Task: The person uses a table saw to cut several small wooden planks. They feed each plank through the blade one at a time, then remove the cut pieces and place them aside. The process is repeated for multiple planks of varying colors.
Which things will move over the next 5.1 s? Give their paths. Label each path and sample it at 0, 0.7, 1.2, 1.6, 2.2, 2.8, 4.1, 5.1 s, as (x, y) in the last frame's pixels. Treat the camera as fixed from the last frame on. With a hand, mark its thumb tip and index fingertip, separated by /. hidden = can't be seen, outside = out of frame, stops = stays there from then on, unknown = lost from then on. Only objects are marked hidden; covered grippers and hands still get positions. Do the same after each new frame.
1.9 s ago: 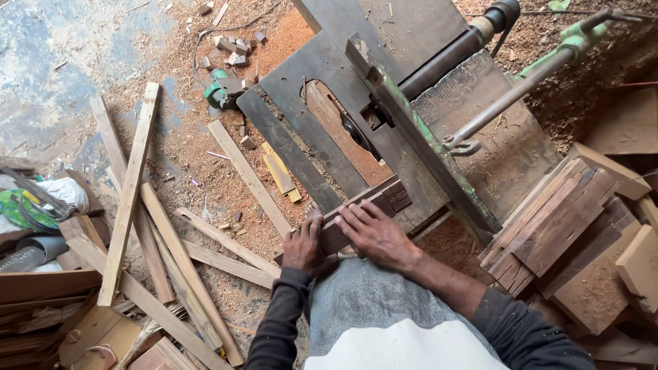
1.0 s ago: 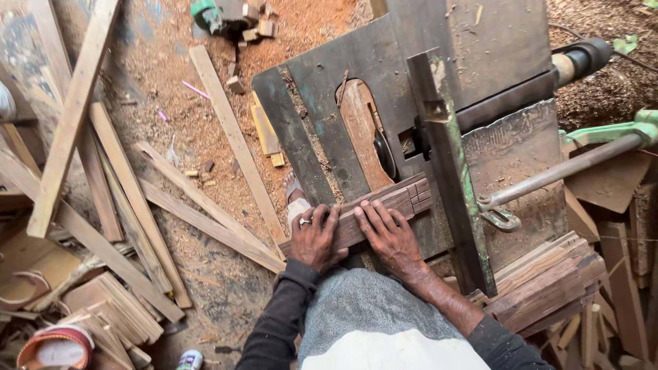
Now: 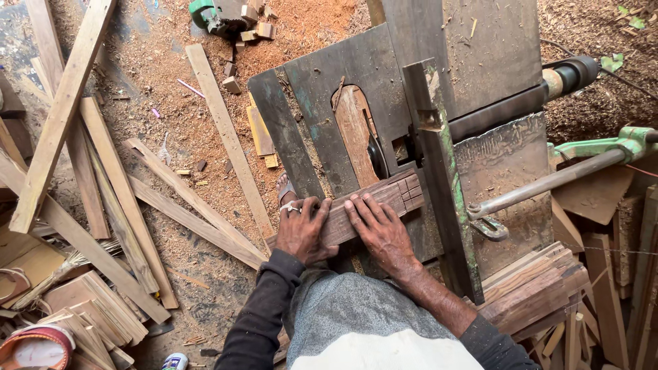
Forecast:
dark brown notched wooden plank: (350, 213) (352, 213) (350, 251) (349, 255) (349, 225) (347, 220) (343, 211) (387, 285)
left hand: (335, 250)/(327, 197) (337, 248)/(325, 195) (337, 256)/(339, 243) (333, 278)/(329, 232) (342, 255)/(323, 207) (339, 252)/(324, 204) (337, 243)/(320, 191) (359, 298)/(379, 254)
right hand: (366, 228)/(347, 202) (364, 226)/(346, 197) (357, 261)/(352, 247) (366, 257)/(345, 240) (364, 233)/(340, 211) (365, 234)/(342, 208) (361, 216)/(335, 191) (413, 315)/(410, 277)

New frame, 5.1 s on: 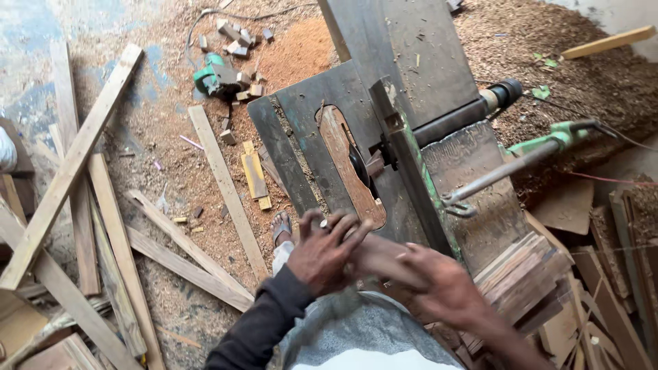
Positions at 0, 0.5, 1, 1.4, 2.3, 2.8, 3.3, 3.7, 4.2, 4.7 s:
dark brown notched wooden plank: (378, 259) (449, 189) (443, 190) (465, 225) (482, 257) (450, 234) (444, 232) (452, 242) (441, 221) (446, 234)
left hand: (355, 275)/(367, 223) (252, 255)/(240, 237) (218, 285)/(206, 274) (225, 277)/(214, 265) (235, 292)/(223, 279) (235, 293)/(222, 280) (247, 284)/(235, 273) (232, 299)/(219, 290) (247, 287)/(236, 274) (237, 308)/(224, 302)
right hand: (407, 289)/(398, 253) (458, 191)/(451, 195) (446, 190)/(451, 194) (471, 231)/(476, 230) (492, 268)/(494, 257) (461, 244)/(459, 244) (457, 251)/(452, 246) (455, 255)/(451, 254) (450, 234)/(447, 229) (455, 244)/(455, 236)

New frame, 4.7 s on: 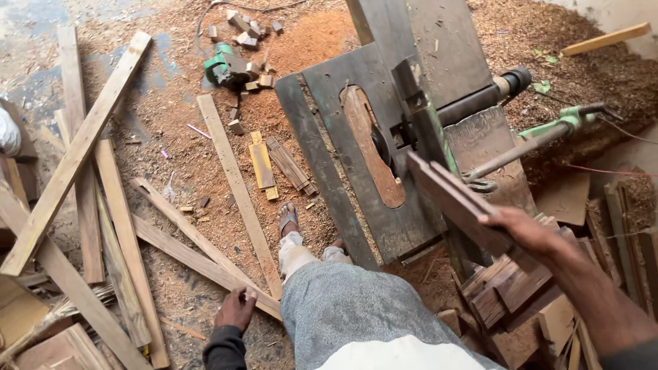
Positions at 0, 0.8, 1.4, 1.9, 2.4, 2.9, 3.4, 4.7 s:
dark brown notched wooden plank: (468, 209) (481, 315) (289, 218) (267, 134) hidden hidden hidden (283, 78)
brown wooden plank with a knot hole: (524, 283) (524, 283) (524, 283) (524, 283) outside outside (468, 212) (389, 118)
left hand: (262, 282)/(247, 278) (270, 270)/(254, 261) (304, 207)/(295, 210) (315, 136)/(308, 142) (316, 272)/(308, 266) (333, 228)/(320, 191) (347, 259)/(345, 212) (344, 238)/(335, 188)
right hand: (479, 216)/(475, 212) (521, 349)/(499, 316) (310, 242)/(309, 229) (430, 264)/(419, 253) (520, 273)/(557, 287) (507, 306)/(559, 284) (385, 238)/(366, 222) (371, 205)/(354, 189)

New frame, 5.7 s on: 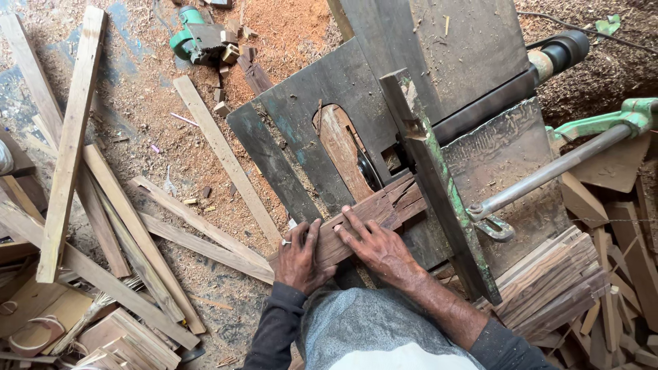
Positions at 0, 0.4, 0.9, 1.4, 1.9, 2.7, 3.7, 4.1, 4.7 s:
brown wooden plank with a knot hole: (355, 223) (358, 220) (357, 228) (356, 272) (361, 267) (353, 243) (349, 231) (350, 228) (346, 221)
left hand: (333, 271)/(317, 217) (333, 268)/(314, 214) (338, 266)/(316, 211) (334, 281)/(336, 265) (348, 299)/(314, 251) (346, 276)/(316, 240) (339, 268)/(311, 231) (336, 266)/(309, 230) (332, 260)/(303, 223)
right hand: (363, 244)/(338, 226) (367, 245)/(339, 224) (366, 242)/(338, 221) (357, 270)/(351, 257) (355, 281)/(342, 271) (357, 252)/(334, 238) (358, 250)/(335, 231) (357, 250)/(333, 228) (354, 243)/(330, 220)

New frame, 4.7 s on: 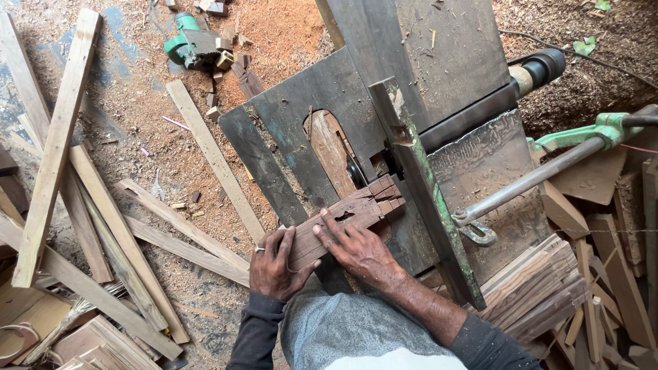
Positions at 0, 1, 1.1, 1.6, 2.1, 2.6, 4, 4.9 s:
brown wooden plank with a knot hole: (333, 224) (339, 261) (339, 274) (329, 263) (345, 285) (445, 221) (434, 237) (427, 229)
left hand: (319, 264)/(291, 226) (320, 292)/(299, 253) (322, 302)/(302, 264) (312, 301)/(293, 313) (361, 354)/(355, 310) (295, 317)/(281, 290) (281, 270)/(259, 261) (255, 278)/(234, 273)
right hand: (341, 248)/(318, 224) (343, 271)/(322, 248) (346, 285)/(331, 255) (336, 306)/(364, 256) (354, 335)/(376, 283) (454, 252)/(471, 231) (446, 258)/(459, 240) (437, 246)/(451, 226)

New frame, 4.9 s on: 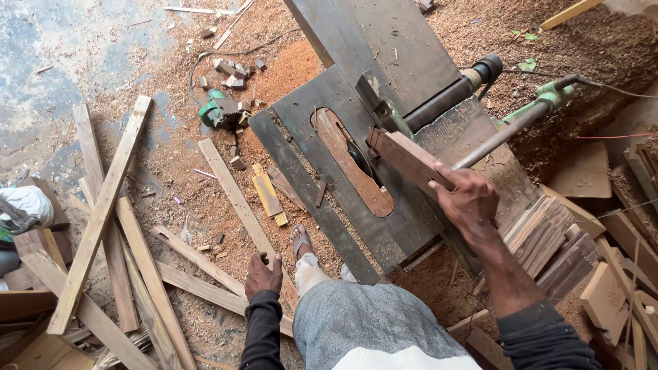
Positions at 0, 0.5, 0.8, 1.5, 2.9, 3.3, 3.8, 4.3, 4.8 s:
brown wooden plank with a knot hole: (416, 168) (433, 193) (498, 279) (395, 206) (351, 211) (353, 209) stops
left hand: (281, 245)/(263, 245) (277, 249)/(260, 251) (282, 244)/(267, 245) (272, 235)/(236, 228) (344, 253)/(320, 211) stops
right hand: (427, 181)/(434, 160) (449, 209)/(455, 191) (519, 292)/(518, 269) (392, 230)/(378, 220) (360, 230)/(338, 203) (362, 228)/(339, 203) (363, 228)/(340, 202) stops

